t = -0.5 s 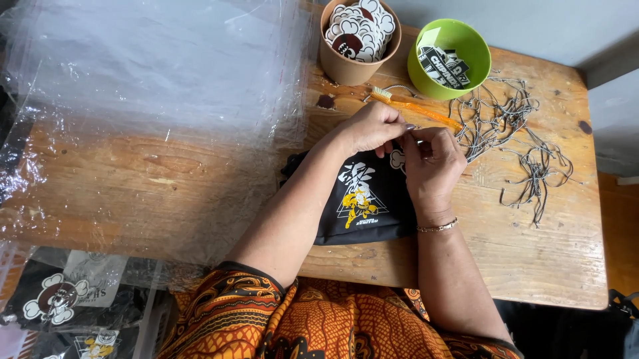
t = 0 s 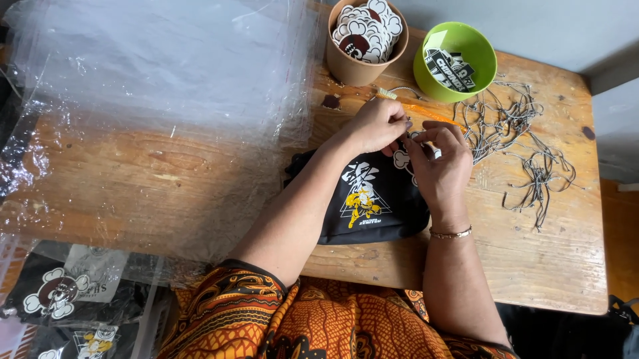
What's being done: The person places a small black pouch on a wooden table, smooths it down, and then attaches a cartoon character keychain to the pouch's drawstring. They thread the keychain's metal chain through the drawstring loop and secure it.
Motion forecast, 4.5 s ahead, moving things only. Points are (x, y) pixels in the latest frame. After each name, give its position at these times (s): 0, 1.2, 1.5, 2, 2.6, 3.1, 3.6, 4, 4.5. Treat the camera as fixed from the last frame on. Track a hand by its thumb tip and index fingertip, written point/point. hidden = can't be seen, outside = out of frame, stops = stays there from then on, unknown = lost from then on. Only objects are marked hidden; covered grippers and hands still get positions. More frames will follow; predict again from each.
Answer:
cartoon skull tag with string: (406, 160) (404, 166) (404, 165) (402, 168) (403, 169) (407, 172) (408, 166) (400, 172) (399, 172)
left hand: (408, 128)/(408, 132) (404, 126)/(402, 132) (402, 128)/(398, 136) (403, 130)/(402, 134) (406, 139)/(406, 136) (400, 157)/(405, 151) (407, 139)/(400, 144) stops
right hand: (407, 140)/(419, 139) (402, 139)/(408, 146) (410, 133)/(416, 142) (405, 136)/(411, 139) (402, 141)/(405, 141) (410, 136)/(414, 141) (448, 121)/(441, 126) (414, 144)/(415, 138) (408, 144)/(415, 131)

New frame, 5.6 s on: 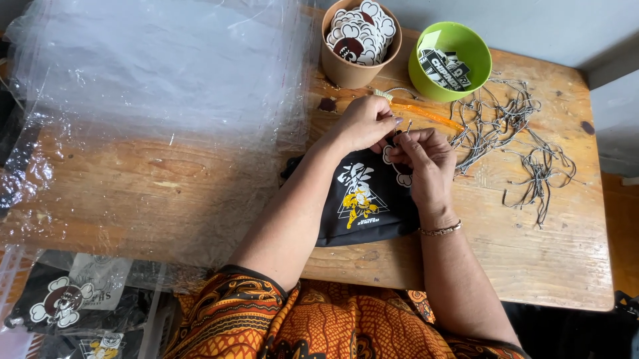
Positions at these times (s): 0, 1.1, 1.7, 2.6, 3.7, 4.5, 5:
black printed pouch: (356, 197) (356, 197) (356, 199) (359, 200) (362, 190) stops
left hand: (394, 120)/(391, 127) (405, 127)/(407, 130) (404, 136)/(408, 143) (390, 135)/(385, 144) (387, 216)/(376, 145) (408, 198)/(388, 140) (405, 203)/(382, 136)
right hand: (402, 134)/(401, 140) (398, 142)/(405, 144) (414, 140)/(414, 139) (392, 182)/(393, 175) (395, 170)/(420, 143) (403, 159)/(400, 149) (402, 160)/(403, 144)

